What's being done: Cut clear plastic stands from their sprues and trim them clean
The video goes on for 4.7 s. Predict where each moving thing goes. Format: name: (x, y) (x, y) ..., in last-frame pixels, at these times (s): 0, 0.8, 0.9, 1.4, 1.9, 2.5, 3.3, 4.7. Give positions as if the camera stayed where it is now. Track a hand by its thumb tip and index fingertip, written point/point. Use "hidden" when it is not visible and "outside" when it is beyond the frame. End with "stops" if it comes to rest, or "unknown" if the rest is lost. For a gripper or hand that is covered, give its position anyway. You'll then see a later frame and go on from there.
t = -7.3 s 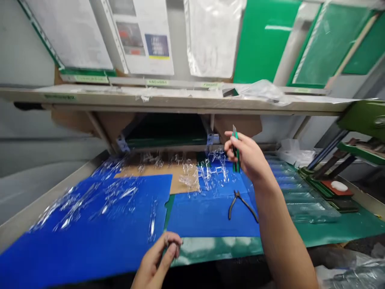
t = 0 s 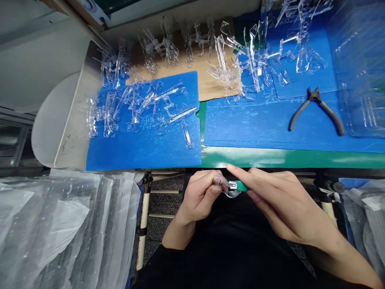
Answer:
green utility knife: (241, 186) (240, 183) (240, 181) (263, 169) (267, 167) (243, 180) (238, 175) (245, 179)
clear plastic stand: (221, 185) (225, 183) (225, 182) (192, 163) (210, 152) (216, 185) (198, 178) (213, 186)
left hand: (223, 188)/(226, 195) (224, 183)/(225, 193) (225, 184)/(226, 194) (179, 158)/(183, 151) (183, 178)/(155, 160) (216, 190)/(222, 199) (201, 180)/(206, 179) (211, 190)/(217, 200)
right hand: (251, 191)/(230, 167) (247, 190)/(229, 165) (246, 185)/(229, 162) (238, 171)/(236, 157) (238, 163)/(236, 162) (213, 190)/(214, 187) (235, 181)/(225, 170) (220, 188)/(217, 173)

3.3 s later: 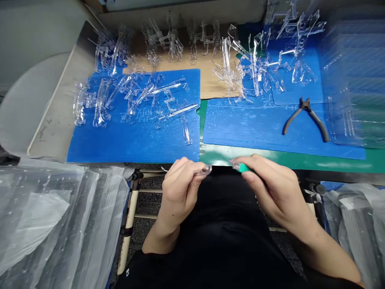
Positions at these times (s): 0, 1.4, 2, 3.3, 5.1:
green utility knife: (242, 168) (249, 172) (246, 168) (290, 156) hidden
clear plastic stand: (202, 170) (216, 179) (224, 185) (238, 175) hidden
left hand: (204, 172)/(209, 172) (214, 183)/(218, 193) (223, 188)/(224, 198) (218, 202)/(225, 174) (256, 160)/(252, 166)
right hand: (239, 174)/(229, 163) (224, 180)/(221, 166) (227, 189)/(231, 190) (264, 155)/(261, 159) unknown

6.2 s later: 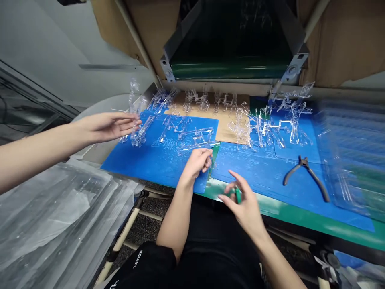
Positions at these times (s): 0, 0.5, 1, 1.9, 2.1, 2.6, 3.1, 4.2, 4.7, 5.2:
green utility knife: (237, 193) (247, 171) (266, 185) (247, 203) (248, 205) (254, 190) (270, 199) (242, 213) (244, 211) (247, 191)
clear plastic stand: (208, 161) (220, 158) (241, 182) (218, 193) (218, 195) (221, 203) (226, 193) (213, 201) (214, 204) (219, 211)
left hand: (214, 147)/(212, 156) (206, 136)/(210, 152) (249, 187)/(245, 195) (231, 195)/(227, 193) (232, 197)/(227, 195) (234, 203)/(229, 205) (232, 200)/(232, 192) (221, 201)/(222, 201) (224, 202)/(223, 203) (226, 210)/(228, 211)
right hand: (222, 191)/(229, 172) (233, 164)/(235, 168) (243, 181)/(246, 181) (249, 206)/(241, 192) (250, 208)/(242, 194) (255, 191)/(249, 180) (249, 191)/(250, 194) (245, 217)/(236, 200) (246, 214)/(236, 198) (247, 194)/(240, 184)

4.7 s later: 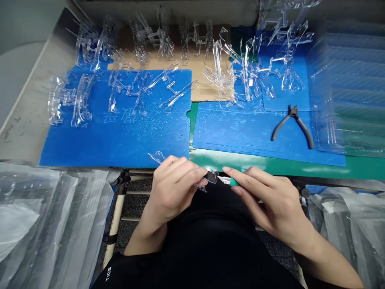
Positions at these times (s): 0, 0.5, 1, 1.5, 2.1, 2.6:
green utility knife: (233, 182) (235, 157) (223, 187) (220, 187) (220, 173) (215, 194)
clear plastic stand: (201, 177) (208, 182) (206, 186) (206, 186) (203, 190) (200, 192)
left hand: (207, 178)/(207, 178) (211, 187)/(214, 187) (206, 190)/(208, 196) (206, 190)/(208, 197) (201, 190)/(208, 199) (201, 195)/(206, 203)
right hand: (236, 185)/(223, 168) (236, 160)/(227, 150) (233, 189)/(215, 170) (227, 192)/(210, 172) (224, 183)/(211, 159) (222, 199)/(204, 177)

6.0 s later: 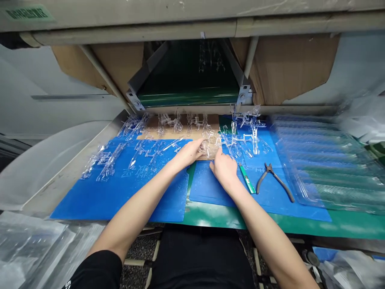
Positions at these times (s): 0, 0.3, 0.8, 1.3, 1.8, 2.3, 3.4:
clear plastic sprue with stands: (211, 145) (220, 145) (261, 118) (262, 107) (215, 177) (191, 193) (216, 191)
clear plastic stand: hidden hidden hidden hidden (198, 184) (172, 200) (149, 203)
left hand: (203, 153)/(208, 140) (206, 148)/(209, 141) (214, 146)/(214, 141) (215, 142)/(217, 140) (204, 176)/(206, 174) (178, 183)/(187, 180) (146, 193)/(160, 176)
right hand: (214, 160)/(219, 151) (236, 133)/(234, 132) (273, 125)/(269, 122) (282, 124)/(277, 122) (236, 181)/(234, 178) (206, 197)/(198, 189) (217, 203)/(218, 192)

